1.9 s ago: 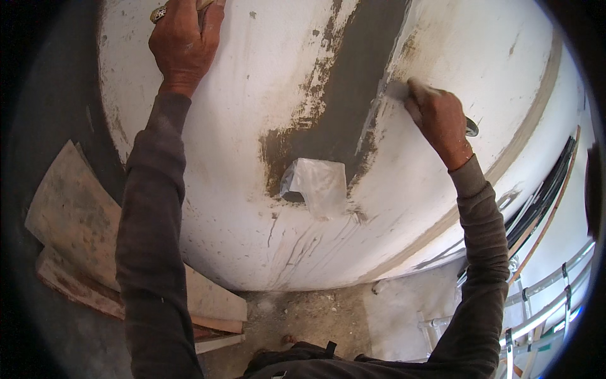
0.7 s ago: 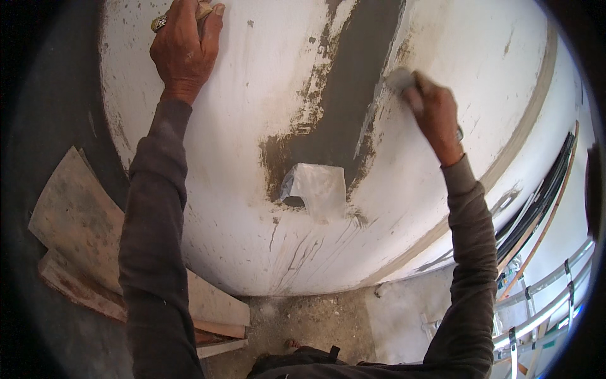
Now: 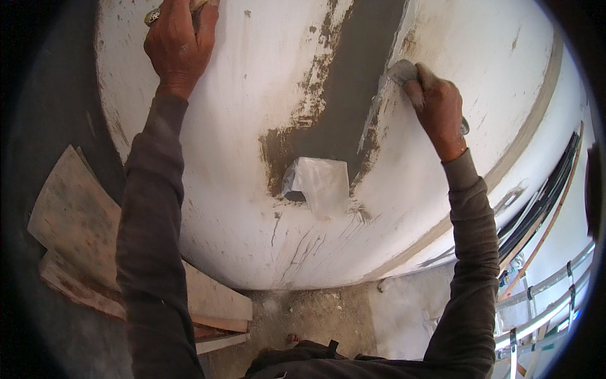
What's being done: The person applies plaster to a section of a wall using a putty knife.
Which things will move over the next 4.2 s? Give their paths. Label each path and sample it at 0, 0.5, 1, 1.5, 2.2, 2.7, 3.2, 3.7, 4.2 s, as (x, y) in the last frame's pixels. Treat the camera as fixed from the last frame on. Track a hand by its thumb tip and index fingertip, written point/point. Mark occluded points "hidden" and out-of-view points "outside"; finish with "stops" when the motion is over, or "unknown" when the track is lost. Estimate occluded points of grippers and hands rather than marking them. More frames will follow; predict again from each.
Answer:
putty knife with green and black handle: (419, 88) (404, 97) (413, 100) (407, 100) (423, 82) (416, 91) (353, 262) (352, 283) (350, 301)
left hand: (212, 2)/outside (210, 4)/outside (211, 3)/outside (210, 4)/outside (216, 3)/outside (216, 3)/outside (208, 10)/(196, 4) (207, 7)/(198, 4) (287, 173)/(297, 187)
right hand: (409, 80)/(415, 71) (394, 92)/(401, 84) (401, 94)/(406, 85) (397, 95)/(404, 88) (412, 73)/(421, 72) (406, 83)/(414, 76) (348, 261)/(355, 260) (342, 328)/(345, 329) (351, 298)/(349, 300)

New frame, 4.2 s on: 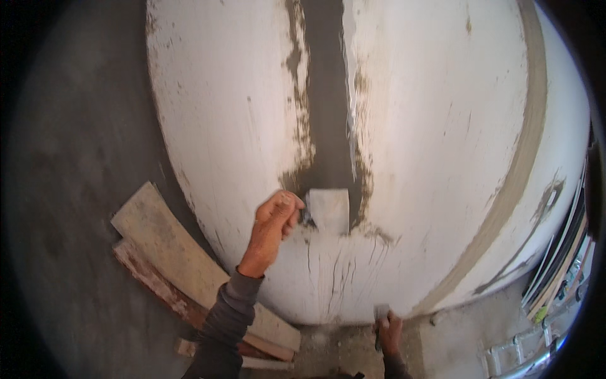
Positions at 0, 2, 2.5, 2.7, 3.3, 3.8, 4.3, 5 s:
putty knife with green and black handle: (382, 322) (338, 306) (336, 323) (333, 312) (322, 307) (314, 306) (281, 275) (255, 102)
small wooden-handled brush: hidden hidden hidden hidden (349, 322) (351, 323) (416, 255) (429, 44)
left hand: (288, 196)/(299, 206) (347, 316)/(348, 314) (346, 320)/(338, 314) (343, 319)/(340, 316) (334, 314)/(334, 309) (314, 307)/(319, 308) (280, 273)/(290, 278) (259, 98)/(258, 120)
right hand: (382, 319)/(381, 321) (347, 317)/(338, 312) (337, 330)/(334, 324) (336, 330)/(328, 328) (350, 324)/(341, 324) (355, 324)/(346, 325) (415, 258)/(405, 255) (427, 47)/(431, 40)

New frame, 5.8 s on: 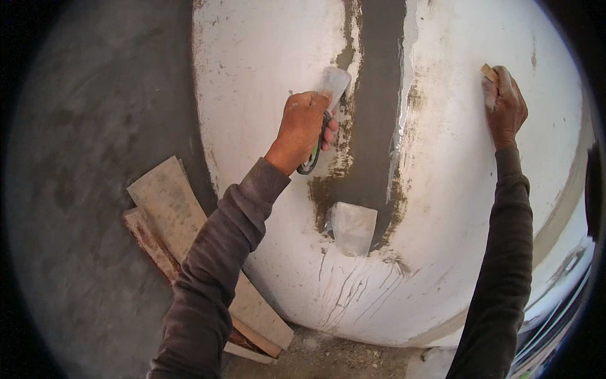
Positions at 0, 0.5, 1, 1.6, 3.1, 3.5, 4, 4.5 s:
putty knife with green and black handle: (324, 114) (326, 104) (325, 89) (331, 118) (335, 71) (337, 71) (338, 73) (342, 69)
left hand: (329, 91)/(332, 111) (331, 80)/(337, 99) (329, 68)/(335, 88) (337, 93)/(342, 113) (341, 52)/(347, 72) (342, 48)/(348, 69) stops

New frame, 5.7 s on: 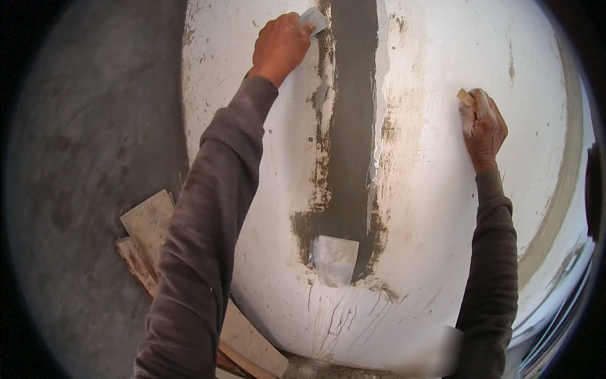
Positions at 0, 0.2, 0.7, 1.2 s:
putty knife with green and black handle: (299, 32) (309, 49) (305, 52) (301, 46)
left hand: (311, 27)/(297, 32) (317, 40)/(303, 46) (313, 42)/(300, 50) (313, 38)/(298, 45)

